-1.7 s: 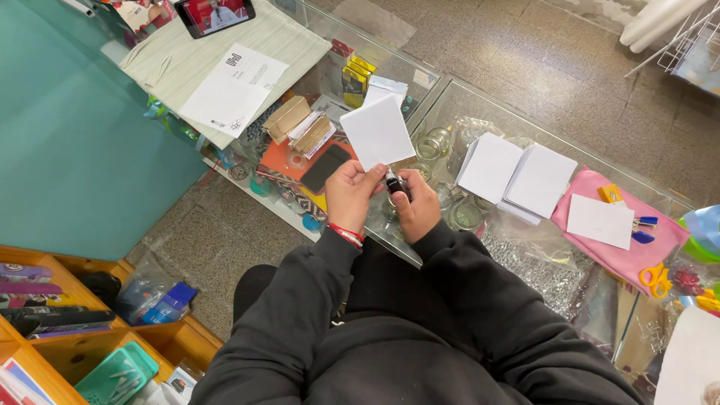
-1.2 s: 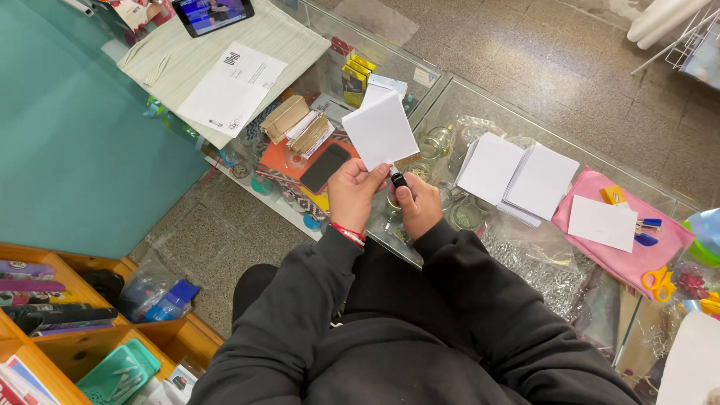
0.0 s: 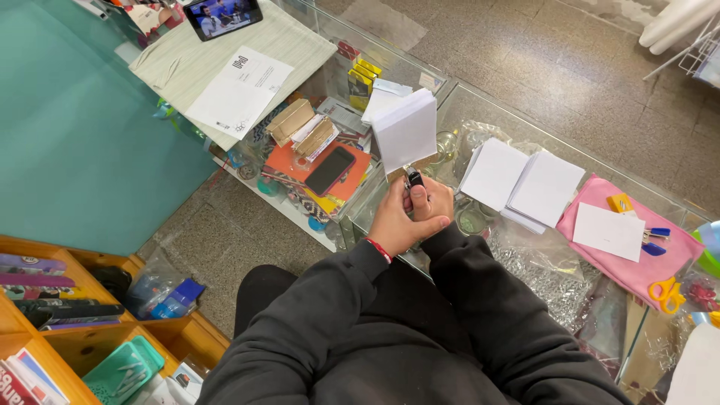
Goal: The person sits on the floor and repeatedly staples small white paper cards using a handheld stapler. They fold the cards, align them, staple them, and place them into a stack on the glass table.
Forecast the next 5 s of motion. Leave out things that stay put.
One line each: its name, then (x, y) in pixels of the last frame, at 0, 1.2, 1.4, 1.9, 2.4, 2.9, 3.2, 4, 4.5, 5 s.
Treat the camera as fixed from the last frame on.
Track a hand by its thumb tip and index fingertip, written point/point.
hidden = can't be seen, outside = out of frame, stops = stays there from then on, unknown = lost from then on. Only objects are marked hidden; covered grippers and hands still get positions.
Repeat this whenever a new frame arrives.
black and silver plier stapler: (414, 183) (383, 198) (382, 198) (388, 200) stops
white notepad with gold binding strip: (405, 132) (351, 136) (364, 143) (392, 177) (417, 138) (391, 93) (392, 100) (392, 100) (389, 100) (385, 103)
left hand: (445, 222)/(413, 182) (356, 157)/(355, 157) (365, 171)/(358, 167) (371, 182)/(379, 178) (341, 160)/(344, 155) (343, 166)/(347, 164) (342, 168)/(346, 166) stops
right hand: (415, 181)/(408, 202) (370, 219)/(397, 190) (370, 219)/(396, 187) (396, 184)/(396, 177) (432, 154)/(427, 161) (396, 102)/(396, 101) (390, 112)/(395, 116) (390, 115)/(406, 111) (381, 118)/(403, 91) (367, 136)/(386, 73)

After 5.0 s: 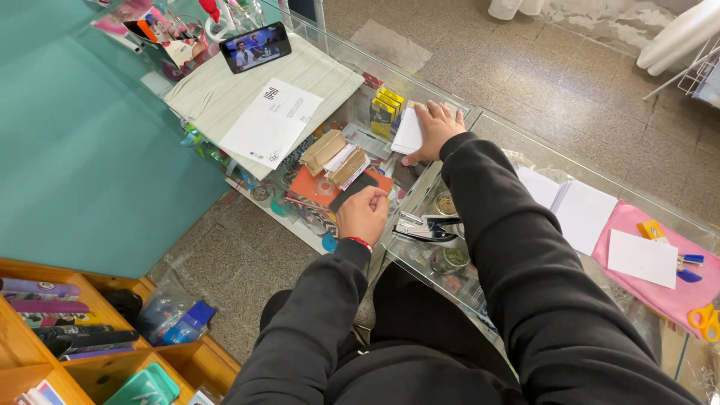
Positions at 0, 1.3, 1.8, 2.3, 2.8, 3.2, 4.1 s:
black and silver plier stapler: (426, 228) (426, 228) (426, 228) (426, 228) (426, 228) (426, 228) (443, 212)
left hand: (382, 200)/(384, 199) (383, 200)/(384, 199) (382, 199)/(383, 199) (383, 199)/(384, 198) (387, 202)/(388, 199) (393, 207)/(393, 204) (431, 226)/(428, 204)
right hand: (400, 165)/(416, 104) (384, 157)/(389, 117) (385, 152)/(392, 112) (383, 154)/(397, 113) (426, 213)/(418, 193) (535, 199)/(537, 172) (535, 202)/(540, 178)

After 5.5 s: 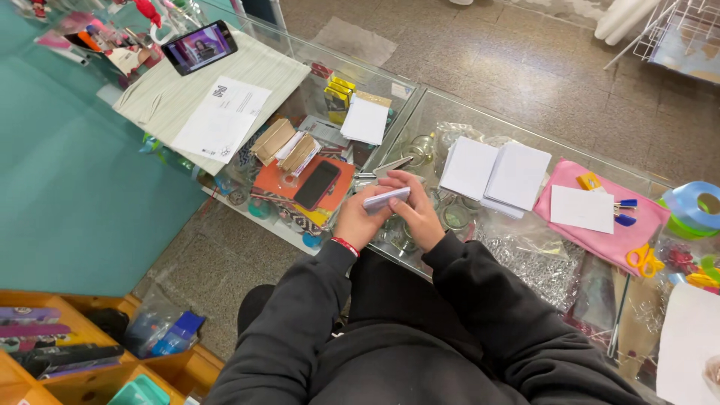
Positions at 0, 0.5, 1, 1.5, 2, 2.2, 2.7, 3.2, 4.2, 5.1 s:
bundle of small white cards: (386, 199) (388, 198) (387, 189) (382, 192) (381, 193) (380, 194) (378, 200) (376, 208) (376, 212) (378, 183)
folded gold glitter strip: hidden hidden hidden hidden hidden hidden (350, 153) (376, 178) (375, 181) (348, 184)
left hand: (395, 208)/(393, 196) (391, 208)/(389, 200) (356, 186)/(353, 181) (292, 160)/(294, 148) (293, 164)/(295, 149) (289, 163)/(293, 144) (338, 165)/(340, 148) (369, 182)/(370, 172) (369, 184)/(369, 181) (354, 175)/(349, 173)
right hand: (392, 199)/(391, 173) (394, 205)/(385, 186) (397, 188)/(396, 179) (391, 190)/(390, 182) (392, 191)/(391, 184) (391, 192)/(389, 185) (391, 197)/(388, 189) (386, 200)/(383, 191) (386, 203)/(379, 194) (382, 193)/(386, 185)

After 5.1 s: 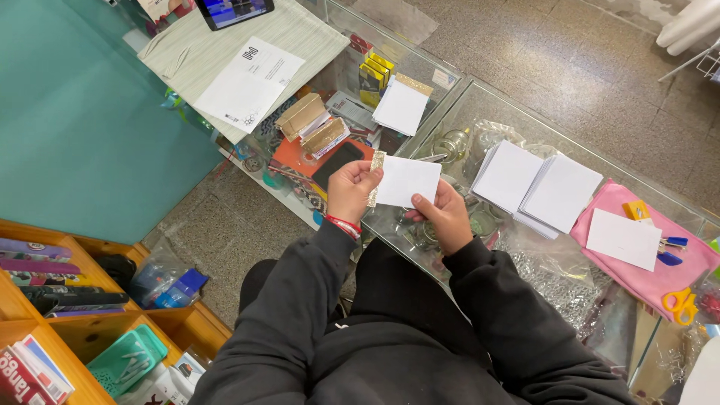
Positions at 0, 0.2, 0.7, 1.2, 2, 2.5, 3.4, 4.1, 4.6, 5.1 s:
black and silver plier stapler: (428, 160) (428, 160) (428, 160) (428, 160) (428, 160) (383, 185) (366, 209) (394, 198) (403, 195) (406, 191)
bundle of small white cards: (407, 182) (409, 185) (407, 186) (404, 154) (381, 149) (352, 142) (343, 131) (368, 132) (374, 132) (377, 131)
folded gold glitter strip: (375, 178) (376, 184) (374, 185) (390, 186) (390, 183) (373, 174) (373, 162) (395, 162) (399, 160) (401, 160)
left hand: (382, 169)/(377, 166) (382, 175)/(377, 173) (381, 177)/(377, 172) (388, 175)/(380, 169) (374, 180)/(370, 182) (354, 173)/(351, 178) (350, 165)/(350, 169) (372, 166)/(369, 166) (376, 166)/(372, 164) (381, 164)/(375, 158)
right hand: (411, 195)/(416, 186) (412, 194)/(419, 189) (410, 197)/(417, 192) (406, 201)/(410, 190) (422, 187)/(423, 164) (395, 194)/(410, 153) (384, 208)/(387, 182) (381, 200)/(391, 192) (387, 198)/(398, 192) (397, 193)/(400, 192)

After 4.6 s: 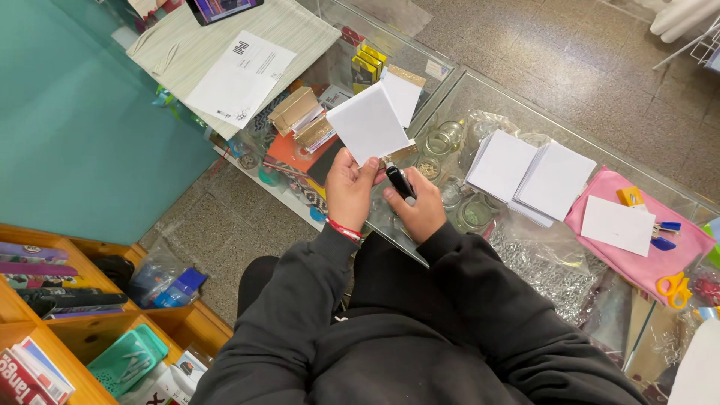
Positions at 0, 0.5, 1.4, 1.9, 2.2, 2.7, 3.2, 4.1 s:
black and silver plier stapler: (399, 182) (402, 179) (405, 174) (403, 173) (403, 173) (404, 174) (388, 182) (380, 191)
bundle of small white cards: (369, 124) (373, 123) (378, 120) (374, 124) (373, 122) (373, 122) (342, 119) (361, 132)
folded gold glitter strip: (395, 151) (397, 151) (394, 157) (394, 160) (394, 158) (400, 153) (374, 146) (356, 168)
left hand: (372, 158)/(368, 155) (377, 156)/(371, 150) (447, 212)/(413, 168) (438, 209)/(405, 179) (438, 207)/(407, 177) (390, 156)/(380, 151) (360, 149)/(354, 143) (360, 163)/(351, 152)
right hand: (384, 190)/(395, 184) (393, 185)/(397, 183) (413, 176)/(402, 199) (409, 175)/(402, 201) (409, 173)/(401, 197) (408, 175)/(400, 195) (375, 203)/(396, 174) (372, 213)/(397, 182)

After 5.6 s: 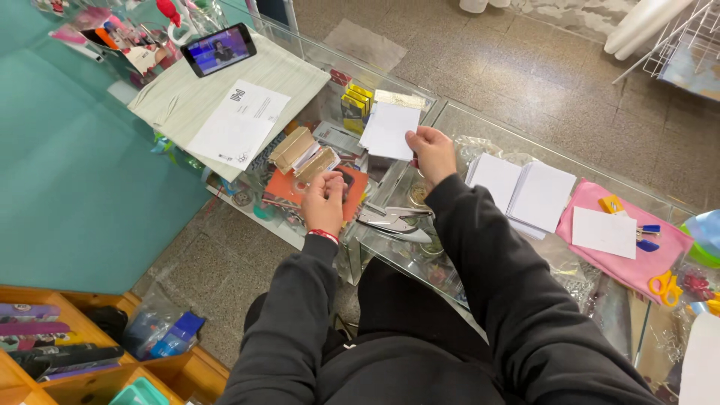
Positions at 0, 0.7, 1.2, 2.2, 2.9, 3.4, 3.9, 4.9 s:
black and silver plier stapler: (391, 222) (391, 222) (391, 222) (397, 190) (387, 187) stops
bundle of small white cards: hidden hidden hidden (484, 186) (428, 215) (422, 208) (415, 208) (395, 203)
left hand: (338, 180)/(341, 177) (344, 188)/(345, 185) (351, 194)/(352, 192) (394, 205)/(382, 179) (428, 221)/(435, 218) (426, 220)/(425, 211) (422, 214)/(410, 217) (315, 182)/(305, 155)
right hand: (409, 134)/(410, 132) (394, 132)/(413, 129) (427, 155)/(426, 149) (494, 180)/(501, 166) (432, 224)/(432, 194) (455, 233)/(443, 182) (486, 178)/(487, 156) (412, 194)/(405, 199)

